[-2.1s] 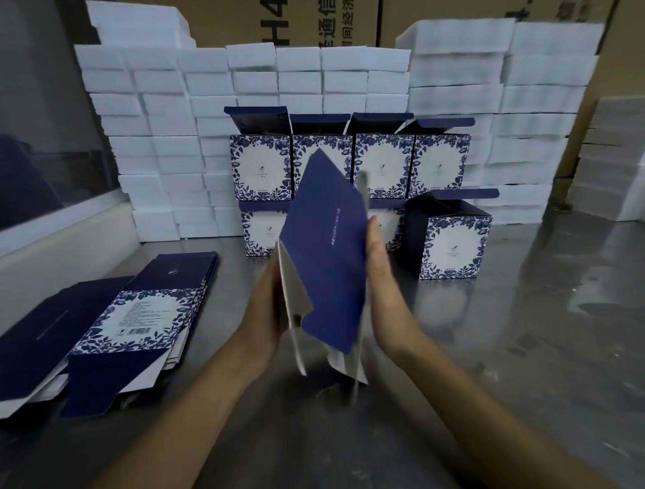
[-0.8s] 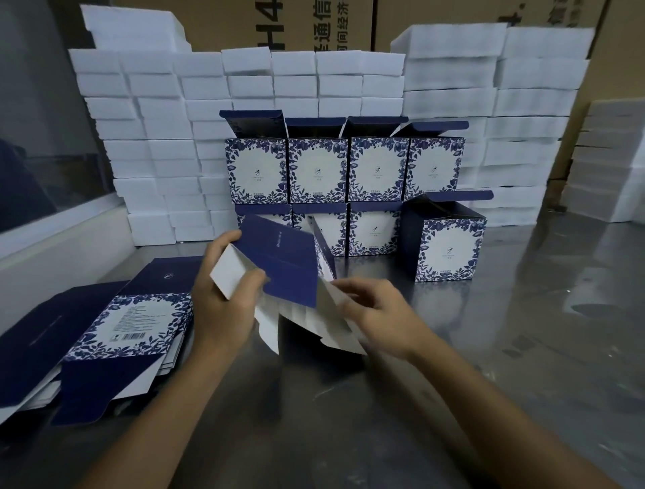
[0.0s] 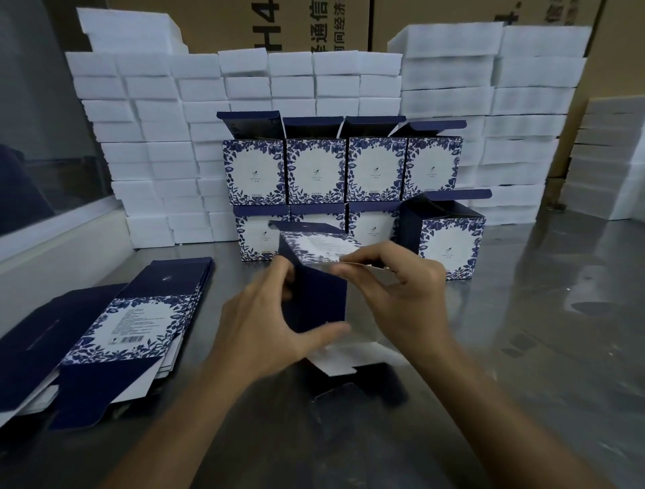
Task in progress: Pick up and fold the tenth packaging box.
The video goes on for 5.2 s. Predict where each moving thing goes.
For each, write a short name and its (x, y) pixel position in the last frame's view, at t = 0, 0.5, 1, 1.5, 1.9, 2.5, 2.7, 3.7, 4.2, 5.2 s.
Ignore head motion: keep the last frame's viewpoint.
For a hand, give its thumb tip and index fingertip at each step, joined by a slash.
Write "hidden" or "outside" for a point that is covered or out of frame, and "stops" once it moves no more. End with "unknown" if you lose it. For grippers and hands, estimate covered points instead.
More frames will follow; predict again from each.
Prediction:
navy and white floral packaging box: (321, 287) (333, 287) (320, 275) (299, 255) (306, 261) (318, 254) (327, 254) (311, 240) (314, 246) (322, 264)
left hand: (348, 330)/(298, 288) (279, 277)/(275, 285) (266, 257)/(265, 274) (233, 250)/(254, 272) (244, 254)/(266, 278) (284, 280)/(289, 312) (300, 283)/(304, 316) (305, 292)/(318, 312) (311, 301)/(318, 323) (308, 309)/(324, 313)
right hand: (339, 260)/(352, 261) (364, 247)/(371, 244) (404, 238)/(418, 240) (391, 286)/(352, 258) (351, 278)/(351, 263) (358, 266)/(388, 253) (363, 260)/(387, 248) (319, 292)/(320, 327) (329, 289)/(340, 323) (380, 277)/(385, 309)

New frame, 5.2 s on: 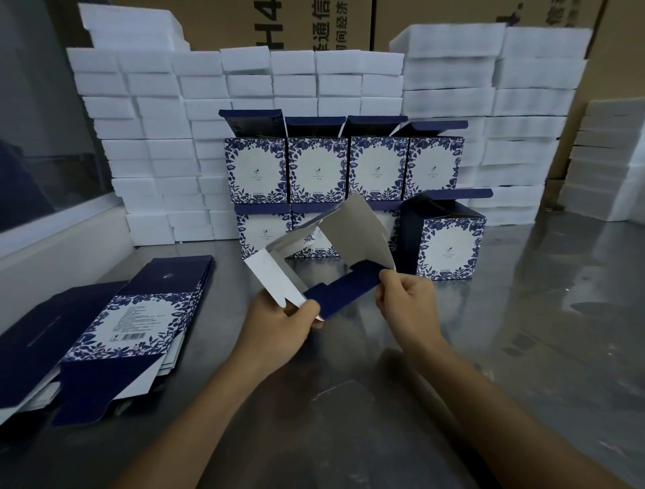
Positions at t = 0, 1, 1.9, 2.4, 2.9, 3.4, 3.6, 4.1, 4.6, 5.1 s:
navy and white floral packaging box: (324, 262) (310, 281) (315, 283) (315, 280) (331, 289) (336, 291) (333, 291) (336, 290) (341, 288) (336, 285)
left hand: (311, 307)/(326, 311) (281, 254)/(282, 264) (292, 257)/(288, 274) (293, 259)/(288, 273) (296, 265)/(305, 270) (295, 278)/(290, 247) (306, 287)/(295, 259) (305, 288)/(289, 311) (315, 326)/(299, 335) (314, 299)/(297, 270)
right hand: (382, 276)/(387, 307) (332, 285)/(349, 244) (352, 279)/(357, 285) (353, 310)/(360, 314) (357, 272)/(355, 255) (364, 279)/(358, 258) (339, 282)/(338, 270) (359, 259)/(345, 263) (364, 256)/(353, 250) (362, 286)/(361, 273)

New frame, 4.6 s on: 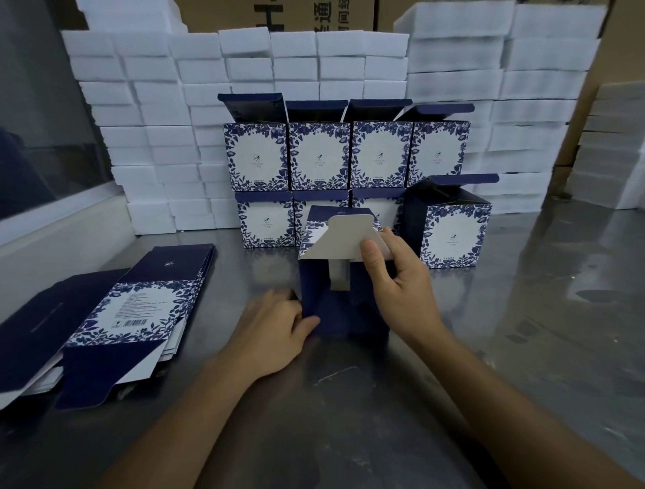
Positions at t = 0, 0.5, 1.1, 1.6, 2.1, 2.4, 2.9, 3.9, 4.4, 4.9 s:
navy and white floral packaging box: (343, 274) (338, 271) (335, 275) (325, 272) (329, 271) (328, 269) (325, 266) (333, 258) (338, 265) (324, 276)
left hand: (317, 313)/(300, 322) (315, 285)/(298, 256) (309, 265)/(317, 243) (309, 265)/(315, 258) (298, 261)/(305, 259) (291, 259)/(298, 258) (312, 293)/(296, 245) (316, 279)/(298, 260) (300, 270)/(300, 255) (334, 301)/(296, 257)
right hand: (366, 242)/(355, 235) (364, 272)/(363, 259) (374, 250)/(362, 258) (329, 267)/(322, 259) (349, 260)/(350, 258) (357, 259)/(356, 251) (340, 290)/(352, 246) (363, 264)/(377, 260) (368, 251)/(383, 238) (378, 242)/(329, 250)

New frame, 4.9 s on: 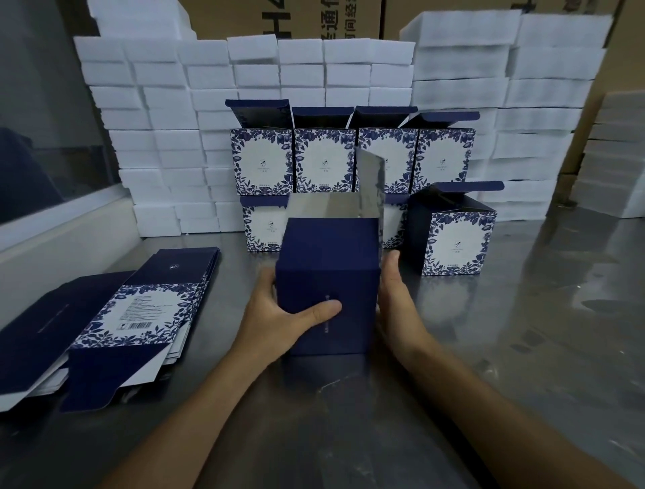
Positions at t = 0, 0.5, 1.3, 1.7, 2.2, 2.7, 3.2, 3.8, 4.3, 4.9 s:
navy and white floral packaging box: (329, 282) (335, 280) (335, 269) (324, 265) (320, 264) (324, 259) (341, 269) (316, 258) (308, 266) (307, 266)
left hand: (339, 308)/(301, 263) (339, 320)/(283, 251) (338, 326)/(283, 229) (328, 314)/(271, 231) (334, 313)/(275, 232) (346, 304)/(275, 234) (332, 301)/(330, 259) (243, 247)/(266, 257) (207, 230)/(259, 250) (257, 266)/(261, 290)
right hand: (384, 250)/(334, 256) (393, 243)/(371, 281) (376, 263)/(387, 298) (353, 271)/(357, 315) (350, 274)/(357, 318) (364, 258)/(345, 291) (329, 286)/(391, 238) (322, 321)/(365, 219) (322, 329)/(359, 222) (320, 328)/(354, 222)

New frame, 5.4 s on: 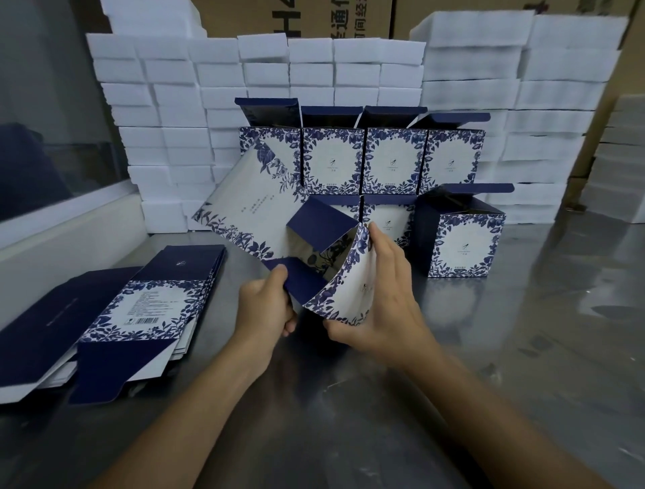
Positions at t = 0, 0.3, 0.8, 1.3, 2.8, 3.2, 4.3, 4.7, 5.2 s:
navy and white floral packaging box: (322, 264) (328, 262) (328, 277) (327, 282) (349, 284) (349, 283) (334, 289) (327, 284) (328, 286)
left hand: (283, 271)/(280, 309) (305, 265)/(294, 309) (276, 255)/(284, 286) (275, 259)/(283, 272) (322, 265)/(329, 256) (317, 262)/(322, 254) (336, 272)/(304, 237) (293, 258)/(301, 251) (323, 265)/(310, 257)
right hand: (328, 321)/(369, 224) (326, 315)/(377, 223) (323, 313)/(383, 231) (363, 276)/(346, 266) (341, 266)/(337, 261) (362, 260)/(365, 261) (357, 287)/(400, 227) (390, 254)/(382, 228) (358, 274)/(392, 218)

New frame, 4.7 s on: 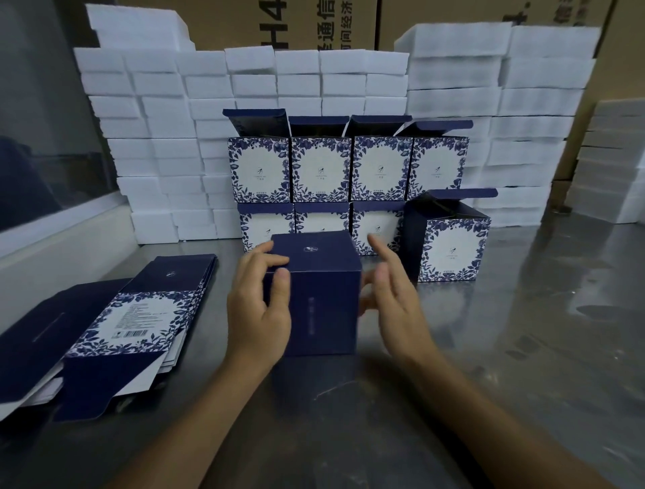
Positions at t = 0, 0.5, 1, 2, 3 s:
navy and white floral packaging box: (314, 292) (315, 295) (327, 296) (330, 293) (376, 245)
left hand: (280, 267)/(289, 260) (309, 274)/(297, 266) (315, 276)/(321, 264) (293, 269)/(299, 267) (348, 228)/(352, 223)
right hand: (376, 261)/(368, 235) (345, 282)/(377, 226) (329, 279)/(325, 264) (359, 266)/(361, 264) (418, 282)/(413, 280)

